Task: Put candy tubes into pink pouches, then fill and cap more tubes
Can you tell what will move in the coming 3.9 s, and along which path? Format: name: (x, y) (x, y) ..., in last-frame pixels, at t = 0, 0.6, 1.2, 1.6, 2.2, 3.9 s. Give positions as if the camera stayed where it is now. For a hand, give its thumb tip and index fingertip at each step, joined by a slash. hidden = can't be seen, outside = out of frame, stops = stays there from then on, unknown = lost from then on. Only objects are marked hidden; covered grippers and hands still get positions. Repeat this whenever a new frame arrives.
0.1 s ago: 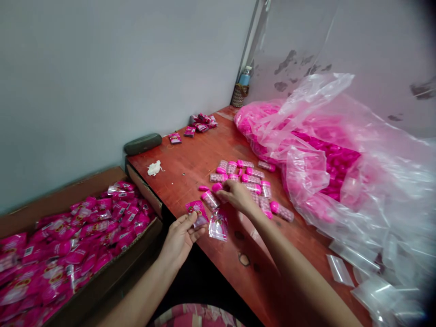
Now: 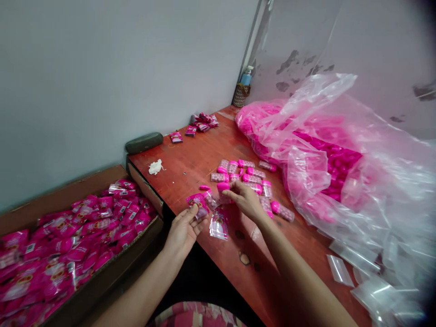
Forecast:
pink pouch: (198, 206) (233, 202) (246, 203) (250, 211) (241, 206) (244, 196)
candy tube with pink cap: (225, 188) (250, 227) (251, 229) (254, 231) (248, 234) (248, 220)
left hand: (198, 206)/(198, 208) (234, 204)/(234, 204) (254, 213)/(251, 217) (257, 219)/(252, 227) (251, 216)/(247, 226) (243, 206)/(242, 203)
right hand: (225, 190)/(227, 192) (254, 227)/(252, 218) (257, 231)/(262, 220) (256, 231)/(263, 223) (253, 232)/(258, 227) (262, 235)/(256, 225)

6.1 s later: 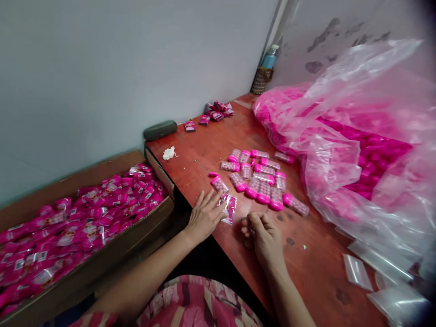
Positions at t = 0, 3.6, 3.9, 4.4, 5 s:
large plastic bag of pink caps: (344, 145) (361, 140) (367, 139) stops
pink pouch: (228, 207) (228, 205) (233, 205) (242, 199) (249, 195)
candy tube with pink cap: (296, 204) (296, 204) (296, 203) (295, 201) (261, 221)
left hand: (227, 215)/(230, 203) (233, 204)/(230, 205) (241, 203)/(235, 206) (242, 193)/(241, 191) (252, 190)/(251, 198)
right hand: (252, 213)/(248, 222) outside (306, 209)/(297, 205) (307, 208)/(305, 208) (266, 222)/(258, 227)

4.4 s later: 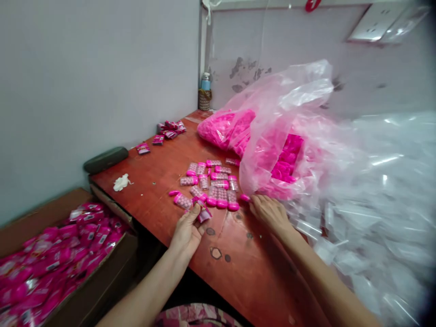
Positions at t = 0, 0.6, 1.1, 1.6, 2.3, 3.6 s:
pink pouch: (202, 212) (205, 207) (210, 205) (207, 209) (204, 213) (102, 237)
candy tube with pink cap: (247, 199) (218, 228) (216, 228) (215, 229) (207, 235) (101, 238)
left hand: (198, 207)/(198, 206) (203, 203)/(206, 210) (216, 214)/(214, 216) (214, 218)/(214, 224) (209, 227)/(210, 236) (124, 236)/(136, 225)
right hand: (254, 203)/(253, 203) (219, 230)/(217, 235) (217, 233)/(213, 233) (215, 237)/(214, 233) (212, 237)/(207, 239) (193, 240)/(197, 239)

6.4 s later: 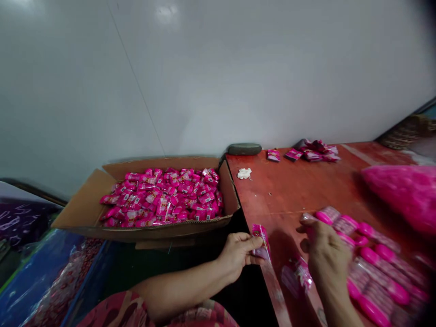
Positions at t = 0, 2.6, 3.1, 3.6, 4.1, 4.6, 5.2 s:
pink pouch: (260, 242) (324, 243) (347, 266) (345, 267) (339, 266) hidden hidden
pink pouch: hidden hidden hidden hidden hidden (327, 291) (320, 282)
candy tube with pink cap: (309, 223) (331, 279) (359, 314) (361, 315) (357, 300) hidden hidden
left hand: (263, 237)/(262, 245) (342, 263)/(330, 261) (368, 299)/(347, 305) (369, 298)/(345, 303) (358, 293)/(342, 300) (294, 251)/(293, 233) (310, 278)/(321, 272)
right hand: (310, 221)/(303, 222) (327, 285)/(316, 272) (356, 313)/(335, 297) (360, 313)/(340, 300) (349, 302)/(343, 295) outside/(372, 326) (350, 300)/(350, 291)

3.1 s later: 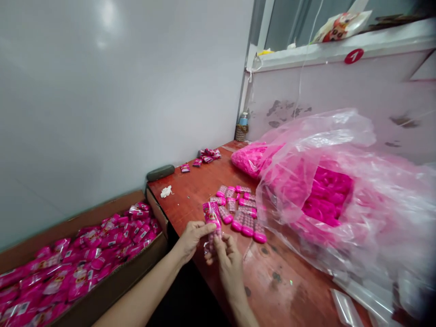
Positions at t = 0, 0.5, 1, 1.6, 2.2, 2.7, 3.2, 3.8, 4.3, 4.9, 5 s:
pink pouch: hidden hidden hidden (212, 236) (215, 235) (209, 233) (193, 223) (198, 217) (210, 220) (208, 221) (210, 225)
candy tube with pink cap: (225, 214) (225, 214) (225, 214) (225, 214) (225, 214) (225, 214) (225, 214) (211, 234) (218, 240) stops
left hand: (216, 225)/(216, 236) (219, 224)/(218, 236) (219, 225)/(219, 236) (194, 227)/(195, 215) (213, 238)/(217, 229) (210, 230)/(213, 238) (194, 220)/(195, 224) (198, 213)/(200, 220) (211, 223)/(213, 231) (213, 228)/(214, 236) (214, 230)/(216, 239)
right hand: (217, 236)/(215, 236) (220, 235)/(218, 236) (221, 234)/(222, 233) (233, 232)/(231, 238) (224, 232)/(228, 228) (218, 226)/(217, 225) (224, 211)/(215, 210) (203, 235)/(206, 240) (211, 245)/(213, 250) (219, 248)/(221, 240) (218, 247)/(221, 241)

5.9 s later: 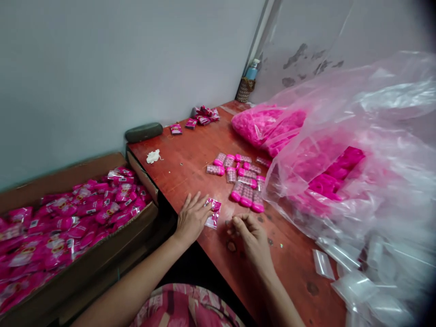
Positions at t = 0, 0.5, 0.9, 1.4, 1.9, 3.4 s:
pink pouch: (213, 212) (221, 202) (196, 202) (196, 200) (206, 196) (222, 202)
candy tube with pink cap: (237, 192) (237, 192) (237, 192) (232, 191) (221, 219) (223, 226)
left hand: (212, 213)/(216, 205) (218, 210)/(217, 194) (200, 202)/(200, 207) (197, 200)/(196, 201) (204, 192)/(204, 196) (227, 212)/(224, 220)
right hand: (235, 219)/(233, 224) (227, 204)/(231, 197) (217, 211)/(221, 203) (243, 190)/(230, 184) (219, 223)/(219, 223) (222, 227)/(221, 229)

